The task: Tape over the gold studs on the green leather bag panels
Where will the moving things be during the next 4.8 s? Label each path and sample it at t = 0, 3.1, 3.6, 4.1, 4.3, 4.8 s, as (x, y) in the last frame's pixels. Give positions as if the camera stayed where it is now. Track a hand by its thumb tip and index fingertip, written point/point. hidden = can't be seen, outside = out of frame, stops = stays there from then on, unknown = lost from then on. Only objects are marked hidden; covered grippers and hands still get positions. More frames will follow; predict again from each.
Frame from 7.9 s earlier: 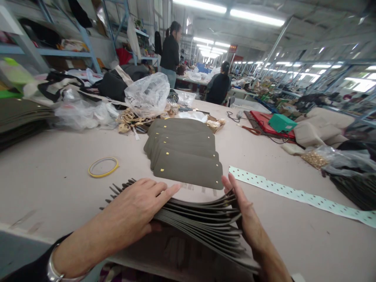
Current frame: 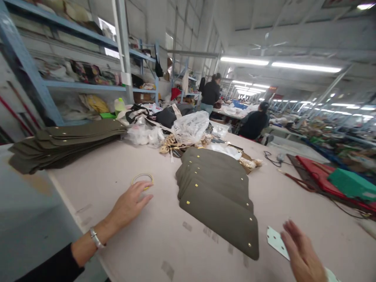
yellow tape roll: (142, 182) hidden hidden outside outside (205, 260)

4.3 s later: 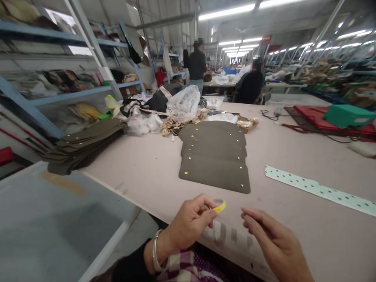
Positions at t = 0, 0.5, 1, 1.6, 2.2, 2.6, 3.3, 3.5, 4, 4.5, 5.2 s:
yellow tape roll: (214, 207) (211, 187) (215, 176) (225, 179) (215, 172) (215, 172) (216, 170) (218, 170) (219, 174) (224, 172) (219, 170)
green leather panel: (214, 174) (214, 174) (214, 174) (214, 174) (214, 174) (214, 174) (209, 171) (207, 172) (205, 168) stops
left hand: (216, 212)/(215, 214) (218, 197)/(221, 199) (223, 186)/(230, 183) (236, 185)/(236, 191) (226, 184)/(225, 186) (225, 183)/(225, 185) (224, 178)/(227, 180) (225, 176)/(230, 174) (228, 184)/(233, 175) (232, 178)/(232, 182) (227, 181)/(227, 183)
right hand: (246, 220)/(240, 211) (227, 198)/(219, 193) (233, 185)/(229, 185) (242, 180)/(243, 185) (241, 182)/(242, 189) (243, 181)/(246, 178) (242, 182)/(241, 188) (238, 184)/(235, 187) (235, 184)/(230, 184) (237, 173)/(238, 178) (237, 170)/(237, 174)

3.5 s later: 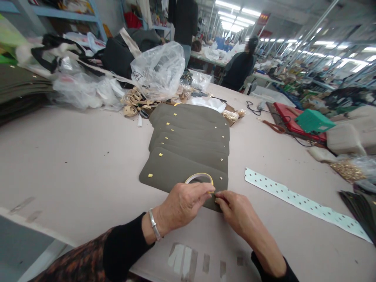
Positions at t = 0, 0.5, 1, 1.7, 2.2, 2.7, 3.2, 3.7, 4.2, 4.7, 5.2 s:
yellow tape roll: (199, 185) (199, 189) (206, 183) (199, 176) (198, 177) (199, 176) (198, 191) (200, 192) (197, 180) stops
green leather panel: (183, 176) (181, 177) (181, 177) (181, 177) (181, 177) (179, 181) (179, 196) stops
green leather panel: (189, 157) (189, 157) (189, 157) (189, 157) (189, 157) (190, 161) (190, 169) stops
green leather panel: (190, 147) (190, 147) (190, 147) (190, 147) (190, 147) (190, 147) (190, 147) (190, 147) (190, 147) (190, 147) (189, 156)
left hand: (208, 196)/(215, 192) (210, 206)/(218, 194) (216, 197)/(215, 201) (207, 193)/(207, 195) (206, 192)/(207, 194) (205, 190)/(207, 193) (208, 202)/(216, 185) (211, 205)/(212, 208) (206, 196)/(206, 198) stops
right hand: (220, 197)/(215, 200) (219, 206)/(213, 206) (222, 187)/(222, 191) (220, 177)/(219, 180) (222, 182)/(217, 182) (221, 182)/(220, 189) (219, 204)/(213, 200) (221, 209)/(217, 210) (224, 182)/(224, 186) (223, 180)/(224, 175) (222, 180)/(218, 181)

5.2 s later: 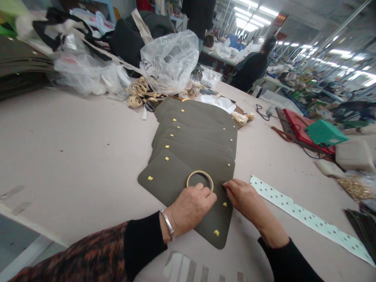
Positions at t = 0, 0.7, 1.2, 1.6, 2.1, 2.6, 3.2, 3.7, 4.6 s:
yellow tape roll: (200, 183) (205, 193) (206, 194) (207, 182) (205, 181) (204, 180) (203, 183) (202, 187) (201, 197)
green leather panel: (182, 196) (182, 196) (182, 196) (182, 196) (182, 196) (182, 196) (182, 227) (185, 217) (177, 214)
green leather panel: (192, 170) (192, 170) (192, 170) (192, 170) (192, 170) (192, 170) (185, 195) (192, 186) (190, 190)
green leather panel: (194, 157) (195, 166) (195, 166) (195, 166) (195, 166) (195, 166) (187, 179) (190, 173) (190, 173)
green leather panel: (195, 149) (195, 149) (195, 149) (195, 149) (195, 149) (195, 149) (192, 165) (190, 158) (190, 158)
left hand: (209, 202)/(209, 205) (216, 207)/(227, 187) (219, 208)/(218, 210) (218, 201)/(217, 203) (213, 201)/(213, 202) (211, 200)/(211, 200) (204, 205)/(219, 199) (226, 199)/(231, 201) (213, 216)/(216, 214)
right hand: (227, 186)/(222, 187) (234, 207)/(227, 198) (231, 214)/(224, 215) (234, 187)/(233, 190) (229, 182)/(228, 186) (230, 187)/(225, 186) (227, 187)/(224, 189) (234, 196)/(228, 191) (225, 220)/(217, 218)

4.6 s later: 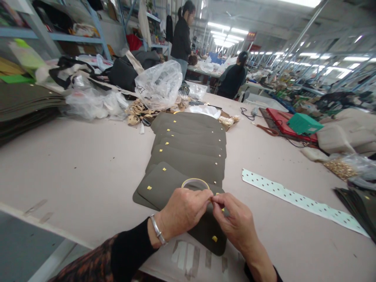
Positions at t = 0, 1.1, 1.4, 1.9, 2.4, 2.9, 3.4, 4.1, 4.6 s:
yellow tape roll: (196, 189) (192, 184) (191, 183) (191, 183) (193, 179) (200, 183) (202, 176) (195, 172) (195, 173)
green leather panel: (181, 205) (181, 205) (181, 205) (181, 205) (177, 212) (178, 215) stops
green leather panel: (189, 184) (189, 184) (189, 184) (189, 184) (187, 190) stops
green leather panel: (188, 161) (188, 161) (188, 161) (188, 161) (185, 168) stops
green leather panel: (191, 151) (191, 151) (191, 151) (191, 151) (186, 157) stops
left hand: (207, 201)/(210, 201) (202, 197)/(201, 200) (201, 197)/(201, 200) (200, 196)/(201, 199) (204, 190)/(212, 178) (208, 196)/(215, 187) (210, 184)/(210, 187) (206, 185)/(204, 188) (202, 186)/(204, 188)
right hand: (217, 204)/(210, 203) (215, 182)/(214, 186) (215, 181)/(213, 184) (216, 185)/(213, 186) (215, 184)/(212, 190) (216, 196)/(210, 196) (217, 177)/(216, 180) (215, 170)/(213, 169) (216, 171)/(213, 172)

